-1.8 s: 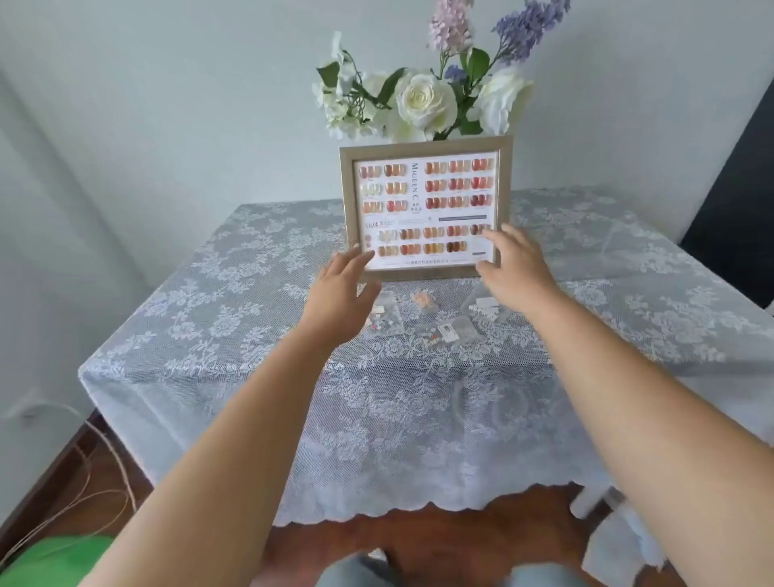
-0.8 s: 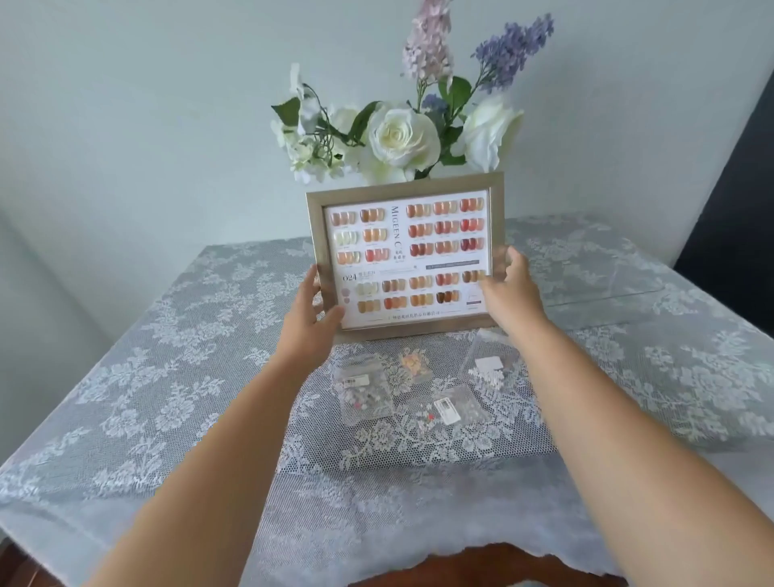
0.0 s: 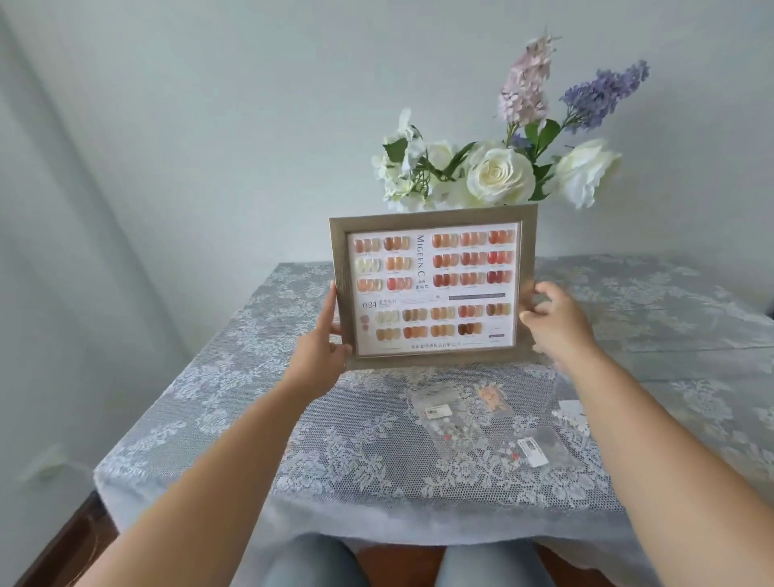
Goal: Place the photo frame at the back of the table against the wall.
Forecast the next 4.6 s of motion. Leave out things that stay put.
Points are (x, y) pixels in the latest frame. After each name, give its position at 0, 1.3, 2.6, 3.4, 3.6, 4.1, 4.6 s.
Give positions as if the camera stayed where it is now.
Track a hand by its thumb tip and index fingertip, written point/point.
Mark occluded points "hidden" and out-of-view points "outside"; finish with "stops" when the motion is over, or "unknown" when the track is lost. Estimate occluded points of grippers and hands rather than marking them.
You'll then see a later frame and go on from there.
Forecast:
gold photo frame with nail color chart: (434, 288) (340, 248) (345, 234) (345, 234) (346, 235) (347, 235) (353, 238)
left hand: (344, 345)/(336, 281) (272, 293)/(266, 238) (290, 269)/(286, 225) (289, 270)/(287, 227) stops
right hand: (523, 312)/(528, 287) (403, 265)/(413, 243) (399, 248)/(410, 230) (397, 250)/(408, 231) (399, 250)/(409, 231) (402, 250)/(412, 232) (410, 254)/(421, 236)

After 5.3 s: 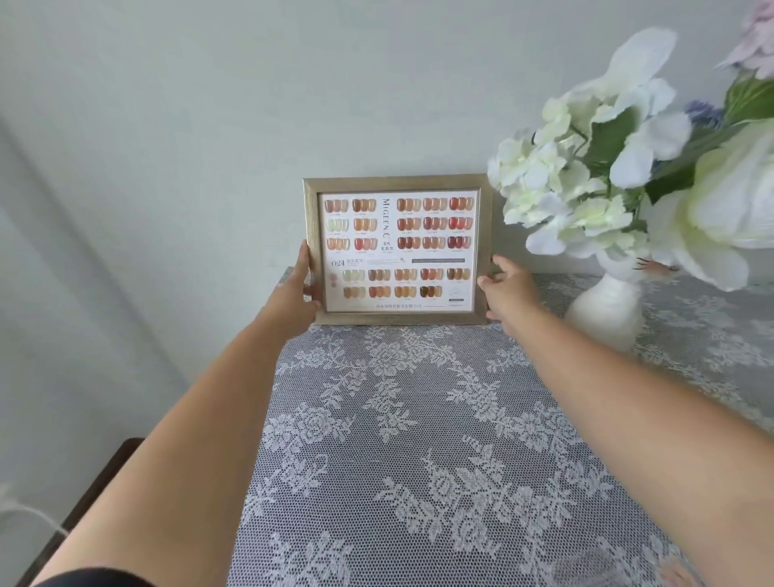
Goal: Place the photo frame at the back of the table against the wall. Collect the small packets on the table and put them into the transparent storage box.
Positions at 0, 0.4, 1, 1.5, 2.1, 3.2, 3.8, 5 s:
large clear packet of mixed beads: (587, 569) (587, 569) (587, 569) (587, 569) (587, 569) outside outside outside
left hand: (311, 307)/(305, 239) (310, 303)/(286, 240) (410, 374)/(395, 318) (576, 549)/(553, 481) outside/(577, 557) (692, 555)/(725, 546) outside outside
right hand: (480, 279)/(493, 254) (476, 288)/(491, 262) (510, 338)/(510, 304) (685, 496)/(665, 457) outside outside outside outside

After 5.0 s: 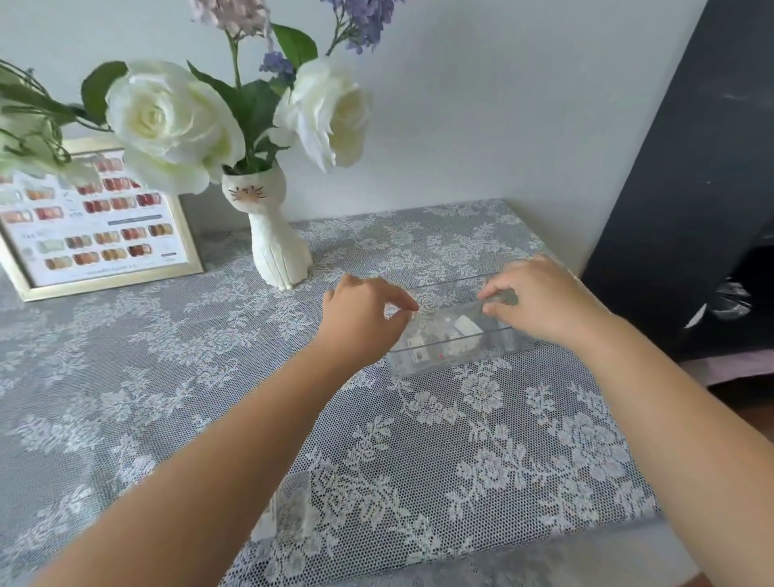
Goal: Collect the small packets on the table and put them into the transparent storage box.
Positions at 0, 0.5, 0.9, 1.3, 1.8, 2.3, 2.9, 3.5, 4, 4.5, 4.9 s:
small packet of orange pieces: (244, 431) (244, 431) (244, 431) (247, 436) (241, 432) (282, 376) (431, 314) (436, 354) stops
clear bead packet with barcode label: (281, 511) (281, 511) (281, 511) (266, 502) (284, 482) (343, 375) (489, 321) (497, 327) stops
left hand: (410, 303)/(418, 303) (290, 403)/(297, 370) (234, 437)/(233, 395) (254, 450)/(256, 420) (260, 456)/(253, 428) (294, 383)/(289, 381) (434, 316)/(430, 303) (435, 329)/(425, 326) (424, 367)/(398, 280) (440, 365)/(415, 280) (345, 301)/(322, 253)
right hand: (480, 304)/(475, 294) (328, 391)/(319, 372) (233, 539)/(242, 460) (240, 536)/(250, 498) (279, 498)/(287, 487) (372, 378)/(375, 375) (486, 301)/(467, 311) (485, 301)/(475, 309) (535, 296)/(514, 273) (561, 296)/(539, 275) (475, 252)/(462, 236)

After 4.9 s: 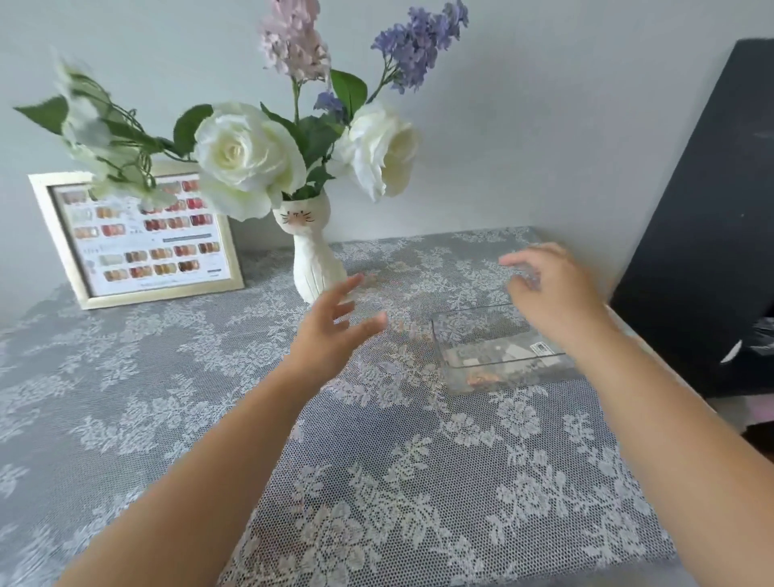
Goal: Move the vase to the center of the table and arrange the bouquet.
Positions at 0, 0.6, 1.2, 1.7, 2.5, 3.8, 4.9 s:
white cat vase with flowers: (312, 251) (312, 251) (318, 243) (327, 231) (321, 226) stops
white hydrangea stem: (106, 136) (106, 136) (106, 136) (106, 136) (106, 136) (195, 51) (242, 32)
large open white rose: (246, 159) (246, 159) (246, 159) (246, 159) (246, 159) (263, 140) (272, 151)
left hand: (390, 321)/(366, 275) (306, 280)/(295, 256) (308, 265)/(302, 237) (318, 251)/(311, 227) (227, 193)/(197, 177) (234, 93)/(204, 65) (261, 44)/(242, 48)
right hand: (513, 279)/(500, 263) (330, 279)/(340, 243) (326, 262)/(329, 234) (335, 247)/(337, 224) (369, 172)/(409, 152) (282, 190)/(265, 122) (278, 173)/(271, 131)

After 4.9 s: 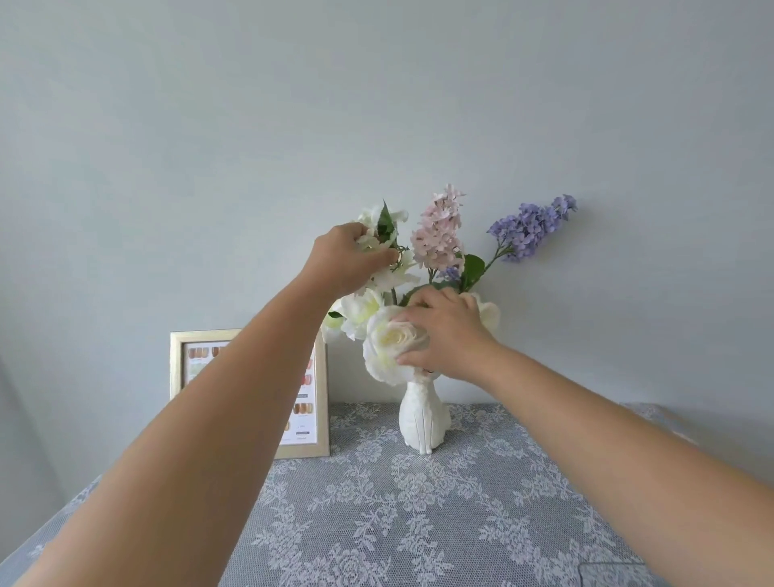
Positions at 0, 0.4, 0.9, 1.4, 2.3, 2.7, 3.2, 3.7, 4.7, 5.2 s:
white hydrangea stem: (382, 244) (413, 235) (424, 231) (447, 167) (469, 210) (450, 222) (464, 199) (460, 233) (430, 304) (417, 323)
large open white rose: (393, 344) (388, 332) (388, 332) (388, 332) (381, 342) (393, 332) (402, 330) (395, 334) (377, 330) (384, 337)
half-open white rose: (484, 316) (468, 323) (474, 328) stops
left hand: (395, 251)/(375, 251) (432, 238)/(400, 245) (432, 229)/(397, 238) (448, 159)/(428, 156) (385, 342)/(376, 317) (395, 324)/(383, 306) (401, 319)/(385, 302) (397, 319)/(378, 310) (393, 325)/(383, 307) (400, 338)/(386, 305)
right hand: (393, 361)/(389, 316) (471, 301)/(465, 291) (458, 302)/(455, 289) (435, 224)/(435, 233) (452, 256)/(454, 271) (443, 270)/(449, 281) (452, 249)/(455, 263) (448, 280)/(450, 293) (449, 327)/(446, 252) (430, 313)/(414, 298)

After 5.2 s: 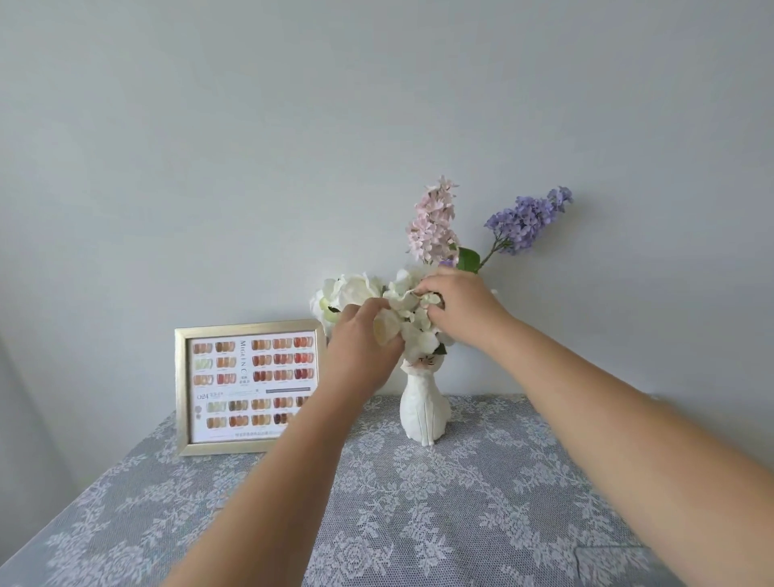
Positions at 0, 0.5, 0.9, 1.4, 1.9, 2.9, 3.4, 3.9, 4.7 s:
large open white rose: (385, 329) (370, 323) stops
cream white rose: (328, 301) (328, 301) (367, 277) (370, 288) (332, 299) (378, 249) (378, 214) (380, 222) (345, 185)
left hand: (400, 330)/(386, 298) (338, 278)/(325, 268) (381, 284)/(372, 268) (379, 296)/(374, 287) (343, 323)/(317, 300) (360, 247)/(367, 241) (360, 208)/(367, 193) (378, 235)/(373, 214) (349, 184)/(336, 156)
right hand: (430, 305)/(414, 291) (443, 280)/(433, 267) (458, 307)/(451, 287) (455, 311)/(448, 298) (468, 307)/(458, 295) (467, 316)/(459, 303) (461, 317)/(455, 304) (460, 317)/(453, 304) (466, 316)/(456, 304)

